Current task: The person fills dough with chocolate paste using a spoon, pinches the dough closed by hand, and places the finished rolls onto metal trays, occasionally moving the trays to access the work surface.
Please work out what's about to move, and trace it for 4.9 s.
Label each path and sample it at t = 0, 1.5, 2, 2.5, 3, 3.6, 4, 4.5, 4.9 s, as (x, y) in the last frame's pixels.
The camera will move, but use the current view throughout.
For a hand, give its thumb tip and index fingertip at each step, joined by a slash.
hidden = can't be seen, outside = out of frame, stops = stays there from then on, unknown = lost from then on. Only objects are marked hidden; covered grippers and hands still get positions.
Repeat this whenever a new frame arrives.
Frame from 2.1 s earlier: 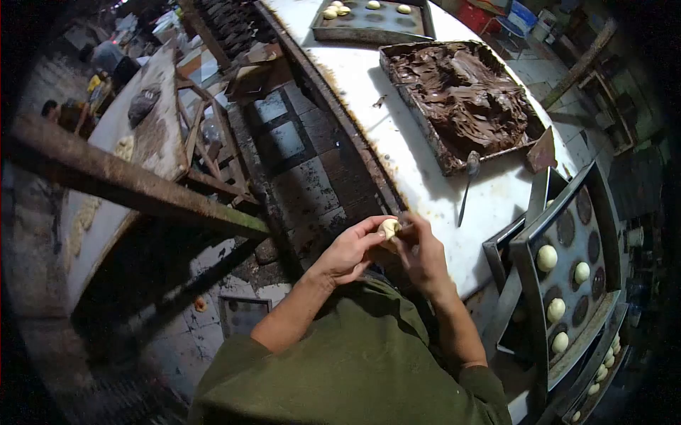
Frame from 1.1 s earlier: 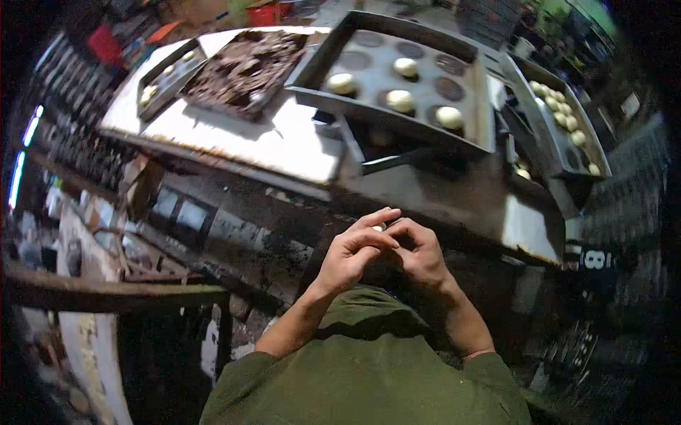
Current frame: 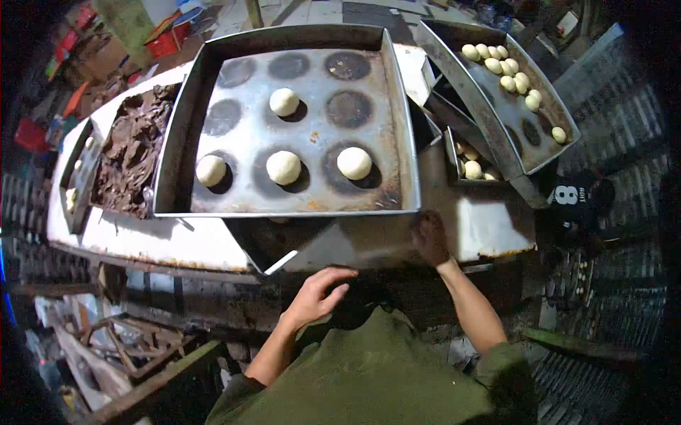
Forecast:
pale dough ball: (532, 103) (527, 86) (381, 235) (208, 369) (126, 261) (106, 247) (106, 229) (105, 273) (146, 318)
metal spoon: (161, 210) (161, 210) (161, 210) (155, 207) (139, 252) (114, 214) (100, 189) (146, 205) (166, 210)
left hand: (344, 284)/(351, 270) (449, 265)/(447, 249) (324, 414)/(308, 398) (202, 377)/(194, 361) (109, 266)/(114, 251) (97, 248)/(105, 236) (92, 232)/(99, 220) (90, 290)/(91, 268) (126, 329)/(124, 302)
right hand: (434, 216)/(439, 210) (529, 84)/(534, 82) (275, 417)/(273, 416) (157, 232)/(159, 213) (132, 255)/(135, 255) (135, 151)/(139, 146) (95, 197)/(92, 189) (153, 210)/(137, 203) (125, 291)/(131, 295)

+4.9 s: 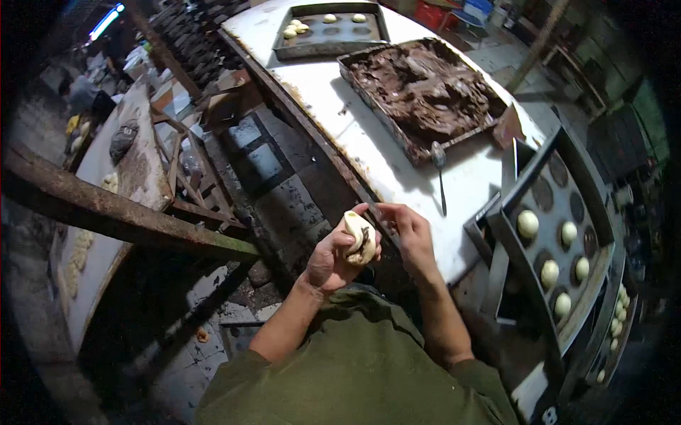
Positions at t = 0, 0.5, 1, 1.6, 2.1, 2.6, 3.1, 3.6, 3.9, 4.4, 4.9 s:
pale dough ball: (359, 238) (415, 327) (520, 371) hidden hidden hidden (548, 192) stops
pale dough ball: (600, 375) (600, 375) (600, 375) (600, 375) (600, 375) (600, 375) (581, 377) (538, 378) (479, 349) (358, 277) (383, 130)
metal spoon: (441, 175) (441, 175) (441, 175) (441, 175) (441, 175) (441, 175) (441, 175) (441, 175) (441, 175) (442, 166) (456, 119)
left hand: (350, 234)/(367, 204) (422, 342)/(435, 332) (529, 392)/(534, 390) (485, 368)/(489, 358) (467, 354)/(473, 347) (482, 357)/(487, 350) (496, 372)/(495, 369) (504, 381)/(512, 380) (382, 373)/(391, 360) (356, 274)/(361, 263) (368, 129)/(387, 126)
right hand: (396, 207)/(382, 209) (427, 350)/(433, 342) (524, 391)/(531, 388) (534, 355)/(539, 351) (508, 378)/(509, 376) (545, 187)/(546, 182) (612, 352)/(615, 351) (535, 387)/(540, 389) (397, 379)/(401, 371) (433, 175)/(449, 166) (450, 99)/(450, 97)

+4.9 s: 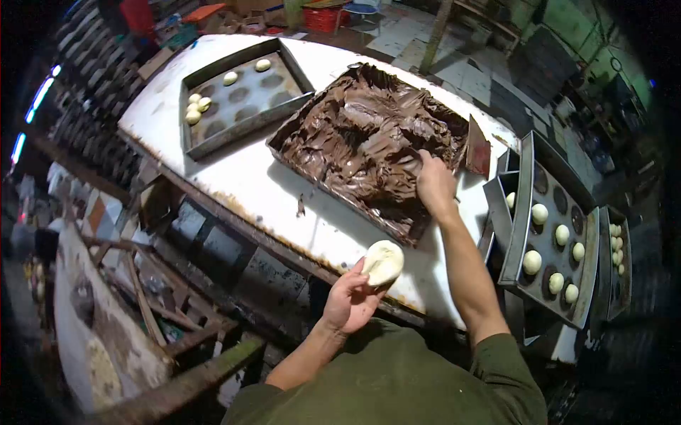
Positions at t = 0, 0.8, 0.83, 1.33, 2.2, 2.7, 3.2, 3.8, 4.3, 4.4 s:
pale dough ball: (382, 262) (339, 212) (339, 218) (399, 327) (521, 371) hidden hidden (603, 212) (565, 200) (565, 200)
metal spoon: (434, 181) (432, 232) (433, 236) (437, 252) stops
left hand: (368, 273)/(380, 249) (313, 219)/(340, 201) (319, 231)/(342, 208) (388, 325)/(386, 306) (523, 373)/(525, 360) (558, 342)/(558, 334) (544, 360)/(544, 353) (521, 362)/(524, 354) (543, 356)/(541, 349) (547, 359)/(545, 352)
right hand: (425, 164)/(422, 158) (435, 244)/(428, 226) (436, 249)/(430, 229) (410, 341)/(407, 334) (529, 379)/(533, 373) (558, 317)/(557, 313) (541, 321)/(541, 315) (604, 227)/(606, 214) (622, 234)/(621, 231) (619, 250)/(619, 242)

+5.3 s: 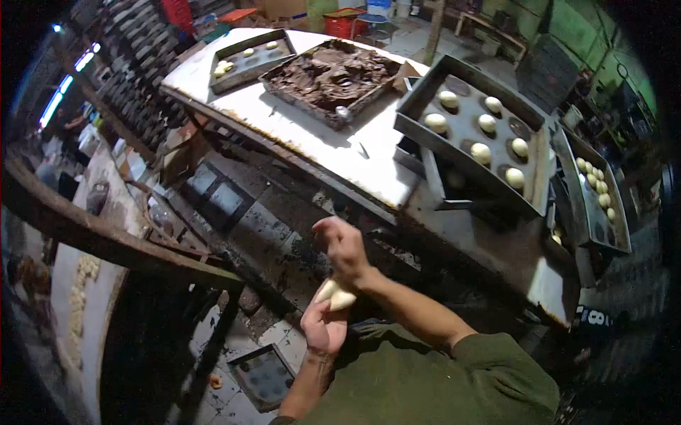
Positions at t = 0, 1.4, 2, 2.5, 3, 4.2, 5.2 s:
pale dough ball: (336, 294) (296, 95) (291, 105) (294, 169) (320, 237) hidden (543, 102)
metal spoon: (352, 131) (340, 77) (350, 119) (351, 127) stops
left hand: (325, 295)/(333, 272) (285, 82)/(296, 84) (278, 97)/(281, 88) (288, 161)/(296, 151) (318, 231)/(326, 215) (480, 262)/(486, 253) (441, 222)/(440, 219)
right hand: (326, 223)/(319, 224) (335, 77)/(335, 74) (354, 130)/(347, 111) (294, 165)/(290, 151) (330, 238)/(330, 223) (519, 273)/(517, 266) (544, 97)/(544, 97)

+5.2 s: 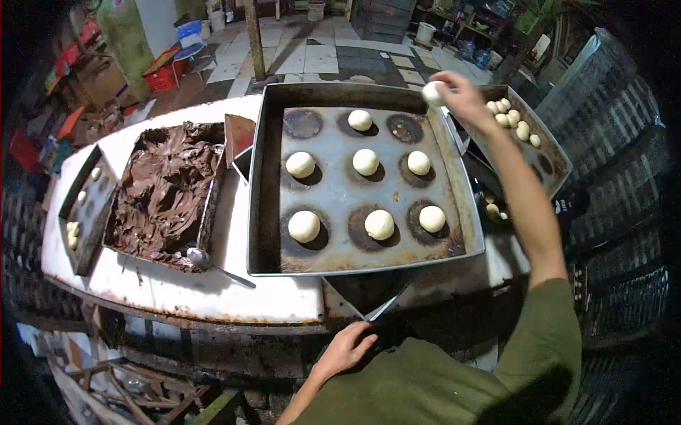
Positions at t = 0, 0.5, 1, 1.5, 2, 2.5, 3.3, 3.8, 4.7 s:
pale dough ball: (433, 92) (405, 124) stops
pale dough ball: (491, 107) (491, 107) (492, 115) outside (234, 387) (159, 305) (114, 277) (198, 355) (374, 391)
metal spoon: (218, 268) (218, 268) (218, 268) (218, 268) (206, 264) (187, 210) (170, 264) (211, 269) (211, 269)
left hand: (376, 336)/(373, 324) (461, 300)/(447, 301) (453, 313)/(445, 302) outside/(305, 423) (237, 384)/(226, 370) (162, 322)/(164, 295) (109, 286)/(115, 266) (196, 357)/(187, 330) (373, 393)/(368, 368)
right hand: (437, 89)/(433, 84) (445, 78)/(439, 81) (486, 105)/(485, 101) outside (203, 279)/(205, 260) (169, 206)/(170, 204) (175, 268)/(154, 260) (180, 332)/(186, 341) (387, 389)/(385, 384)

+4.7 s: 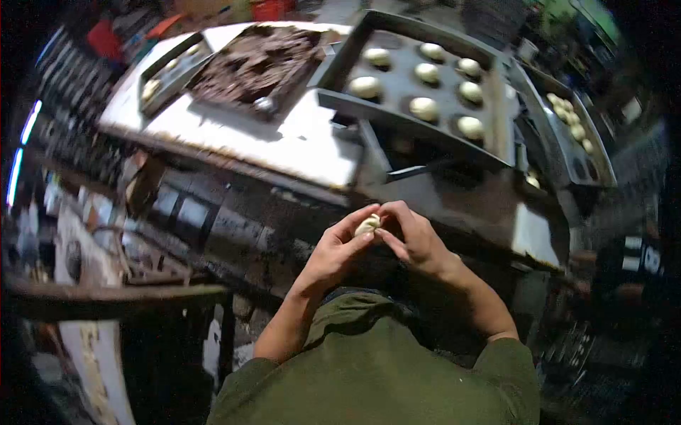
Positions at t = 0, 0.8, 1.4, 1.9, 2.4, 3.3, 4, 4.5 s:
pale dough ball: (368, 225) hidden hidden (393, 16) (399, 34) (399, 34) hidden hidden
pale dough ball: (587, 146) (587, 146) (587, 146) (587, 146) (587, 146) (571, 115) (495, 83) (373, 219)
metal tray with clustered dough balls: (564, 125) (564, 125) (564, 125) (564, 125) (564, 125) (539, 93) (427, 51) (414, 59)
left hand: (367, 222)/(373, 201) (465, 226)/(456, 212) (405, 221)/(415, 218) (364, 194)/(373, 183) (445, 209)/(447, 200) (560, 127)/(552, 76) (409, 115)/(369, 88) (341, 222)/(366, 218)
right hand: (382, 230)/(382, 218) (489, 222)/(490, 209) (484, 237)/(487, 228) (391, 8)/(397, 13) (434, 13)/(435, 9) (597, 168)/(592, 161) (498, 59)/(499, 59) (366, 251)/(361, 245)

